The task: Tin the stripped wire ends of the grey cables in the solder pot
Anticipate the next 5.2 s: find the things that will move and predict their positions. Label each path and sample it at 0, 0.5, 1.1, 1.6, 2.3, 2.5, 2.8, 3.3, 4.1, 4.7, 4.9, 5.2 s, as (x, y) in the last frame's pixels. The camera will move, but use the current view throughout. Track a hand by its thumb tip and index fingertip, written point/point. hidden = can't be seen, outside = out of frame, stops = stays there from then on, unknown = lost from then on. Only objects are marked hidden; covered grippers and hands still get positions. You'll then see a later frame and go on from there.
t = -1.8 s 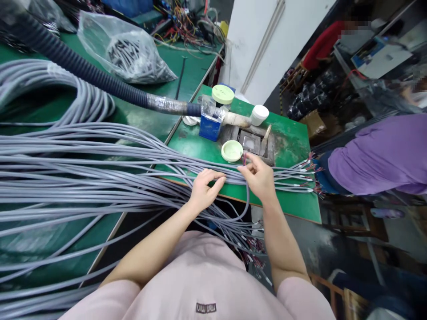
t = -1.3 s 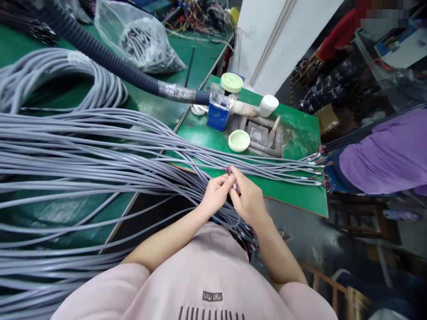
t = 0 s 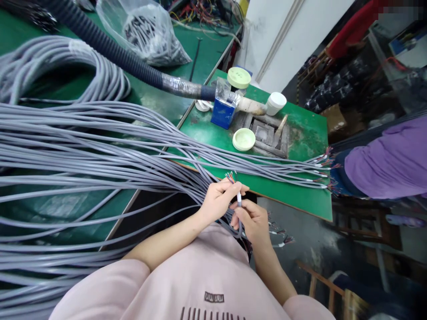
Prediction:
grey cable with stripped coloured wire ends: (240, 224) (240, 224) (242, 221) (244, 222) (246, 220) (246, 220) (246, 220) (247, 218) (246, 217) (249, 210) (249, 207) (257, 196)
left hand: (242, 183)/(247, 194) (243, 182)/(248, 193) (247, 188)/(256, 198) (249, 189)/(255, 200) (239, 185)/(242, 170) (238, 184)/(243, 173) (237, 183)/(242, 172) (239, 183)/(243, 175) (236, 182)/(237, 182) (240, 189)/(240, 192) (238, 182)/(237, 187) (235, 169)/(233, 163)
right hand: (235, 206)/(230, 210) (235, 208)/(231, 211) (244, 205)/(231, 212) (245, 205)/(236, 214) (246, 199)/(238, 207) (246, 200)/(238, 207) (246, 199)/(238, 207) (247, 199)/(239, 206) (247, 196)/(238, 204) (249, 181)/(243, 186) (247, 181)/(243, 184) (256, 165)/(255, 172)

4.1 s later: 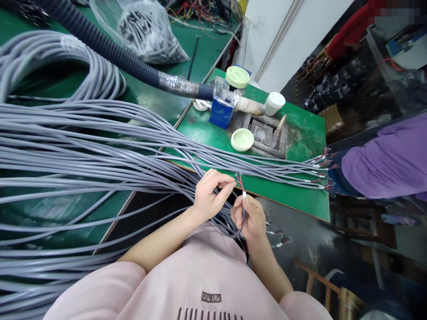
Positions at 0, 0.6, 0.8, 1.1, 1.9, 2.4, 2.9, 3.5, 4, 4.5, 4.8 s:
grey cable with stripped coloured wire ends: (244, 219) (246, 212) (246, 209) (255, 198) (258, 172) (270, 166) (268, 168) (269, 168) (292, 237) (271, 186) (299, 201)
left hand: (234, 183)/(234, 183) (238, 191)/(238, 194) (235, 184)/(234, 188) (232, 170)/(231, 164) (225, 167)/(227, 162) (225, 168)/(227, 163) (225, 167)/(227, 162) (225, 168)/(227, 162) (232, 172)/(235, 170) (249, 183)/(248, 182) (248, 195)/(249, 192)
right hand: (244, 198)/(235, 206) (247, 183)/(241, 188) (245, 183)/(241, 185) (254, 166)/(253, 173) (242, 137)/(244, 140) (265, 127)/(267, 134) (268, 132)/(269, 135) (269, 132)/(270, 136) (328, 225)/(324, 235) (284, 192)/(272, 185) (344, 194)/(339, 187)

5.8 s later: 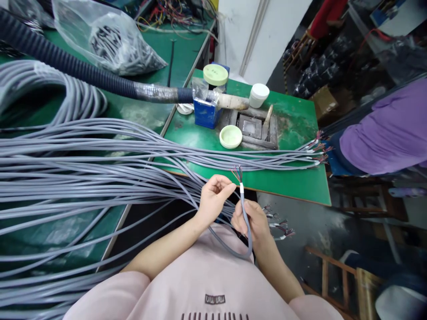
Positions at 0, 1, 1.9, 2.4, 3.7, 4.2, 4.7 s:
grey cable with stripped coloured wire ends: (248, 227) (242, 220) (245, 210) (261, 171) (273, 157) (272, 157) (261, 162)
left hand: (237, 185)/(231, 185) (236, 189)/(236, 190) (239, 184)/(234, 187) (214, 162)/(215, 161) stops
right hand: (244, 200)/(237, 214) (240, 189)/(235, 203) (240, 182)/(239, 186) (239, 132)/(241, 139) (256, 123)/(258, 125) (255, 123)/(256, 124) (237, 127)/(241, 134)

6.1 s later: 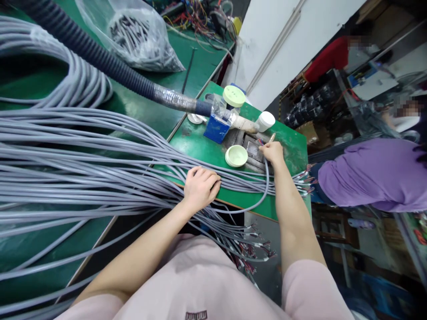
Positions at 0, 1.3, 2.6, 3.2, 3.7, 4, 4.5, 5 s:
grey cable with stripped coloured wire ends: (268, 180) (240, 245) (230, 257) (238, 253) (237, 256) (239, 259) (234, 251) (232, 249)
left hand: (219, 181)/(221, 180) (245, 205)/(243, 202) (246, 236)/(242, 235) (252, 232)/(244, 231) (254, 231)/(244, 231) (255, 239)/(246, 238) (247, 226)/(243, 225) (243, 220)/(242, 219)
right hand: (260, 148)/(260, 150) (240, 206)/(241, 188) (277, 201)/(271, 205) (255, 207)/(248, 219) (252, 216)/(249, 211) (250, 205)/(247, 218) (246, 210)/(244, 210) (250, 206)/(245, 208)

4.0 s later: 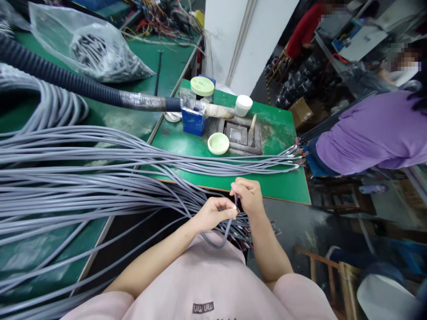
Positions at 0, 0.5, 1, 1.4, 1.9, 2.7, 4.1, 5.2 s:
grey cable with stripped coloured wire ends: (227, 233) (222, 227) (219, 225) (218, 224) (329, 164) (263, 140) (257, 118) (294, 165)
left hand: (239, 212)/(235, 215) (231, 203)/(231, 204) (225, 197)/(228, 198) (220, 190)/(221, 195) (229, 283)/(246, 282) (214, 184)/(218, 180) (214, 184)/(218, 180) (235, 245)/(250, 249)
right hand: (231, 183)/(231, 196) (228, 189)/(227, 189) (232, 184)/(228, 188) (227, 205)/(214, 201) (309, 138)/(303, 133) (225, 127)/(224, 131) (248, 110)/(249, 117) (276, 140)/(269, 135)

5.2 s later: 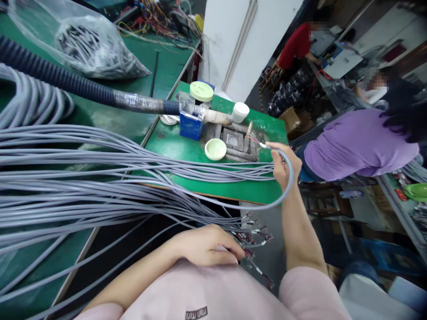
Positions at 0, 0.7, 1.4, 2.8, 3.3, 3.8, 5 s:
grey cable with stripped coloured wire ends: (291, 176) (235, 247) (230, 249) (226, 246) stops
left hand: (234, 257)/(249, 260) (228, 206)/(227, 217) (228, 209)/(225, 220) (226, 202)/(217, 210) stops
right hand: (275, 151)/(267, 146) (235, 233)/(223, 229) (223, 228)/(221, 234) (222, 224)/(216, 233) (220, 225)/(214, 235) (219, 224)/(214, 235) (220, 217)/(214, 228)

